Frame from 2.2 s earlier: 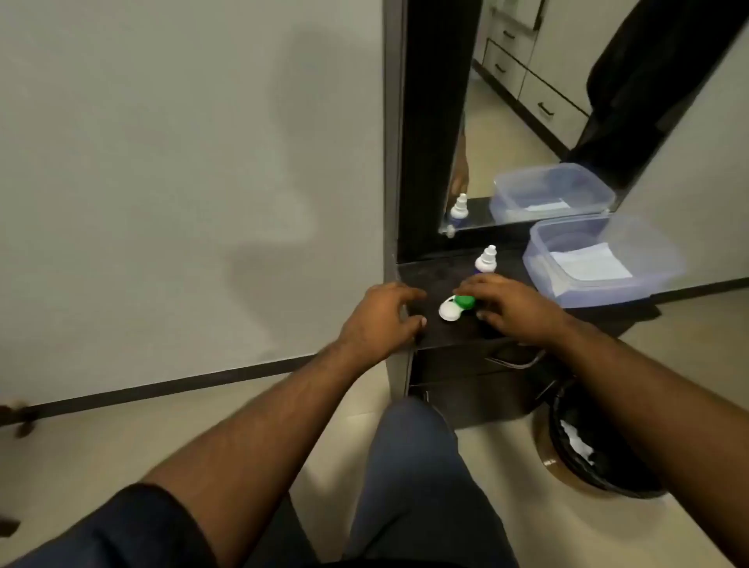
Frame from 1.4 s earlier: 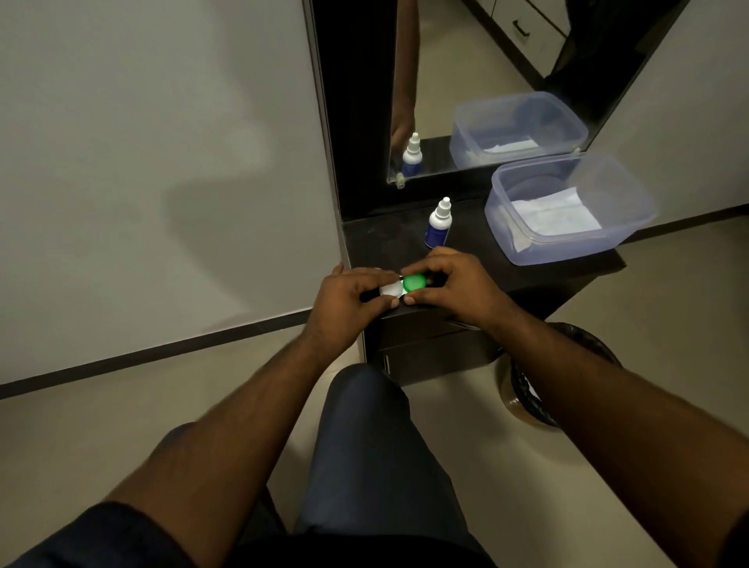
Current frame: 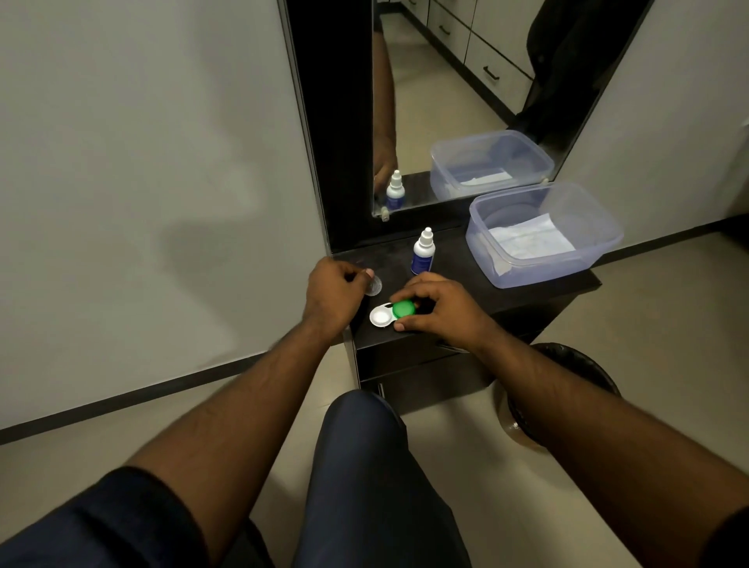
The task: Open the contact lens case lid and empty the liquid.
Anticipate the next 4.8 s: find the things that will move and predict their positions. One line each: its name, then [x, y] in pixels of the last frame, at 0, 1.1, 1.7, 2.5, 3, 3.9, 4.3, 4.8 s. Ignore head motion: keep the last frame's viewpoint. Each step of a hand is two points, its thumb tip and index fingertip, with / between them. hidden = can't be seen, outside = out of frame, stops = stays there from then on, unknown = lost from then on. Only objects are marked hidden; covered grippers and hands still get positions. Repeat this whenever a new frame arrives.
white contact lens case: [391, 313] [391, 314] [391, 313] [391, 314] [392, 315] [615, 334] [604, 337] [593, 333]
green round lens case lid: [403, 309] [403, 309] [403, 309] [392, 282] stops
left hand: [368, 267]/[370, 275] [393, 325]/[385, 302] [393, 326]/[382, 302] [394, 328]/[383, 308] [393, 326]/[382, 305] [555, 331]/[559, 297] [532, 314]/[547, 294] [538, 310]/[552, 291]
right hand: [395, 328]/[390, 298] [401, 332]/[392, 291] [409, 324]/[394, 295] [397, 272]/[398, 275] [423, 285]/[418, 277] [615, 330]/[623, 310] [612, 346]/[604, 334] [601, 342]/[594, 331]

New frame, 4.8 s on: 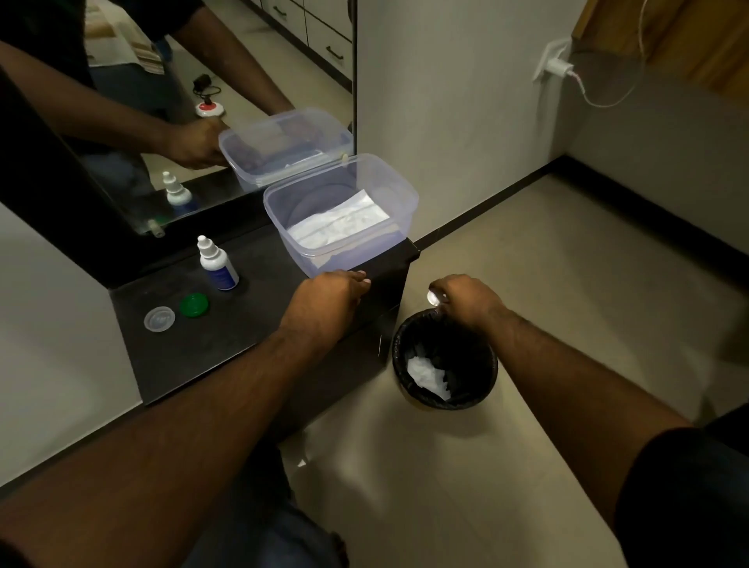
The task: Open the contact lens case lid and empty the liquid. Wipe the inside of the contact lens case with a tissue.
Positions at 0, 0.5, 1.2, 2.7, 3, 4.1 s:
white contact lens case: [434, 297] [350, 315] [232, 323] [188, 356] [185, 358] [192, 357]
white tissue: [338, 223] [338, 223] [338, 223] [228, 374] [184, 339] [221, 408]
left hand: [360, 295]/[371, 272] [323, 298]/[321, 308] [217, 314]/[222, 319] [186, 341]/[174, 348] [183, 342]/[173, 347] [187, 346]/[186, 346]
right hand: [441, 305]/[435, 295] [348, 325]/[357, 294] [285, 231]/[280, 218] [201, 345]/[191, 338] [187, 373]/[176, 360] [194, 363]/[173, 353]

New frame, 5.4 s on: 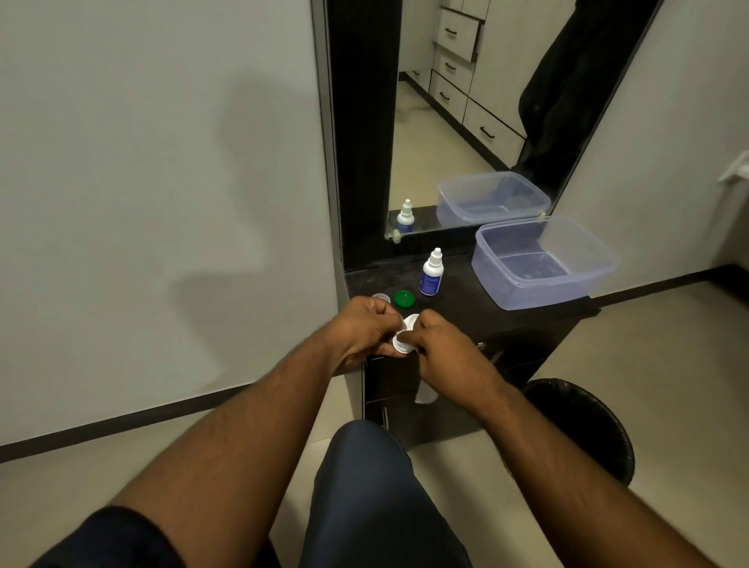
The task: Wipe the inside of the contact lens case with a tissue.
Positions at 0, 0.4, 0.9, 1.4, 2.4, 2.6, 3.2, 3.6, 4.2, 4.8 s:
white contact lens case: [407, 334] [409, 335] [409, 331] [410, 332] [404, 315] [400, 314] [404, 321] stops
white tissue: [425, 391] [439, 394] [426, 363] [418, 382] [405, 370] [404, 375] [430, 363] [440, 376] [426, 366] [435, 373]
left hand: [403, 329]/[407, 328] [404, 329]/[408, 328] [403, 325]/[408, 324] [403, 328]/[406, 327] [401, 319]/[402, 314] [399, 323]/[394, 317] [401, 323]/[409, 305] stops
right hand: [411, 349]/[395, 330] [417, 350]/[396, 331] [426, 339]/[403, 320] [409, 356]/[398, 330] [418, 320]/[415, 318] [406, 324]/[408, 312] [410, 324]/[405, 316] [417, 331]/[415, 333] [415, 332]/[411, 325] [419, 336]/[412, 324]

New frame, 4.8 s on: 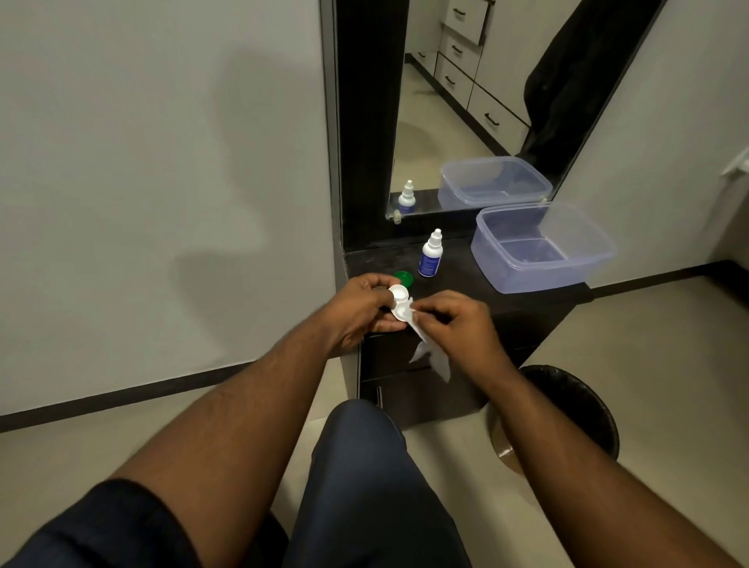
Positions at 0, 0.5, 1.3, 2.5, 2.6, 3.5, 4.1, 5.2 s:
white contact lens case: [400, 302] [397, 300] [406, 304] [408, 324] [407, 331] [406, 315] [409, 315] [412, 314]
white tissue: [432, 350] [414, 354] [433, 344] [433, 349] [433, 353] [420, 351] [411, 364] [444, 324]
left hand: [397, 302]/[404, 286] [392, 304]/[399, 286] [400, 307]/[408, 295] [397, 311]/[405, 309] [398, 305]/[405, 307] [404, 312]/[410, 304] [401, 311]/[409, 302] [404, 315]/[408, 308]
right hand: [418, 314]/[411, 302] [402, 313]/[400, 308] [424, 301]/[421, 287] [406, 322]/[402, 314] [405, 327]/[396, 319] [402, 316]/[397, 309] [421, 312]/[421, 307] [430, 291]/[420, 279]

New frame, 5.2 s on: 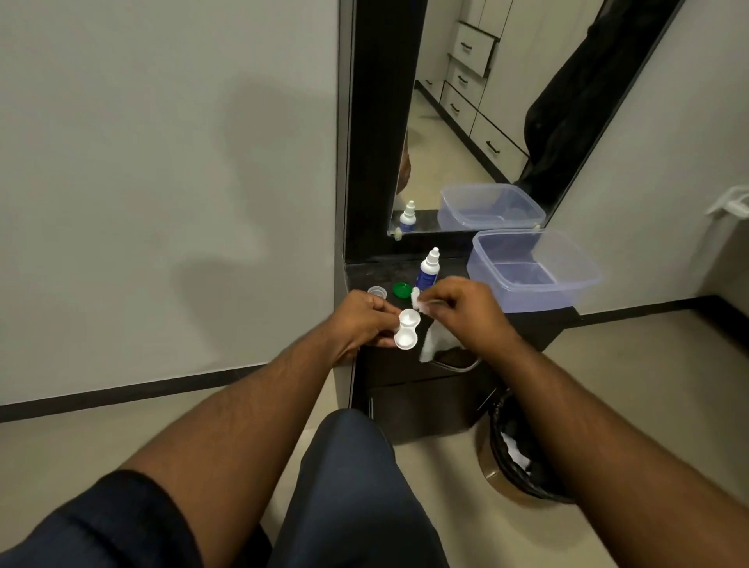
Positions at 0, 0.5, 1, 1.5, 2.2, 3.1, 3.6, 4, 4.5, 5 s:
white contact lens case: [407, 328] [407, 334] [410, 324] [404, 310] [408, 321] [401, 327] stops
white tissue: [437, 338] [436, 358] [413, 356] [405, 356] [454, 356] [420, 381] [429, 350] [436, 380] [410, 322] [407, 329]
left hand: [399, 328]/[404, 321] [402, 330]/[405, 324] [401, 314]/[414, 306] [411, 323]/[408, 296] [412, 324]/[407, 309] [404, 335]/[404, 317] stops
right hand: [425, 306]/[417, 294] [420, 337]/[405, 318] [421, 314]/[410, 306] [415, 312]/[412, 304] [428, 318]/[423, 302] [416, 331]/[407, 328] [420, 320]/[412, 310] [412, 329]/[401, 319] [417, 327]/[401, 312] [406, 329]/[399, 317]

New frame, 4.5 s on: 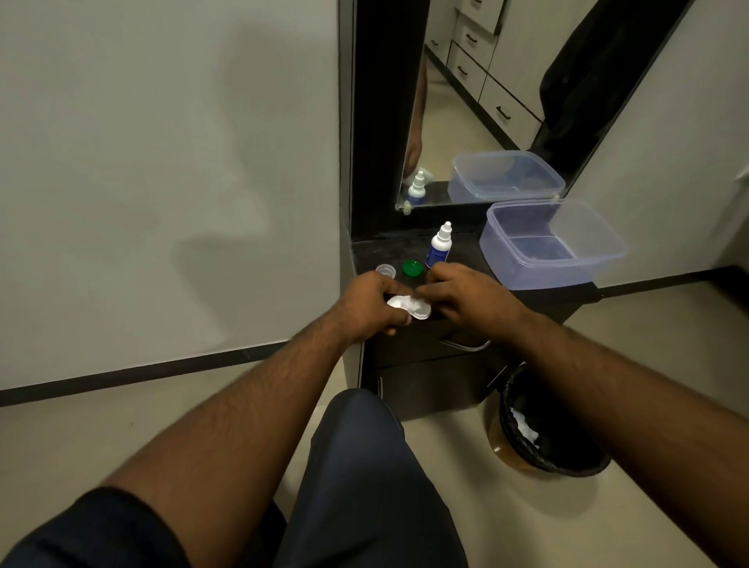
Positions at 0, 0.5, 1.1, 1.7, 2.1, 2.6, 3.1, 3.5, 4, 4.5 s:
white tissue: [421, 301] [418, 309] [455, 345] [427, 323] [421, 357] [426, 331] [456, 330] [454, 329] [422, 345] [434, 333]
right hand: [429, 306]/[411, 291] [417, 309]/[410, 296] [449, 296]/[444, 293] [429, 321]/[420, 311] [420, 307]/[418, 300] [430, 285]/[428, 283] [420, 308]/[399, 302] [417, 304]/[402, 297] [432, 303]/[437, 302] [446, 290]/[448, 287]

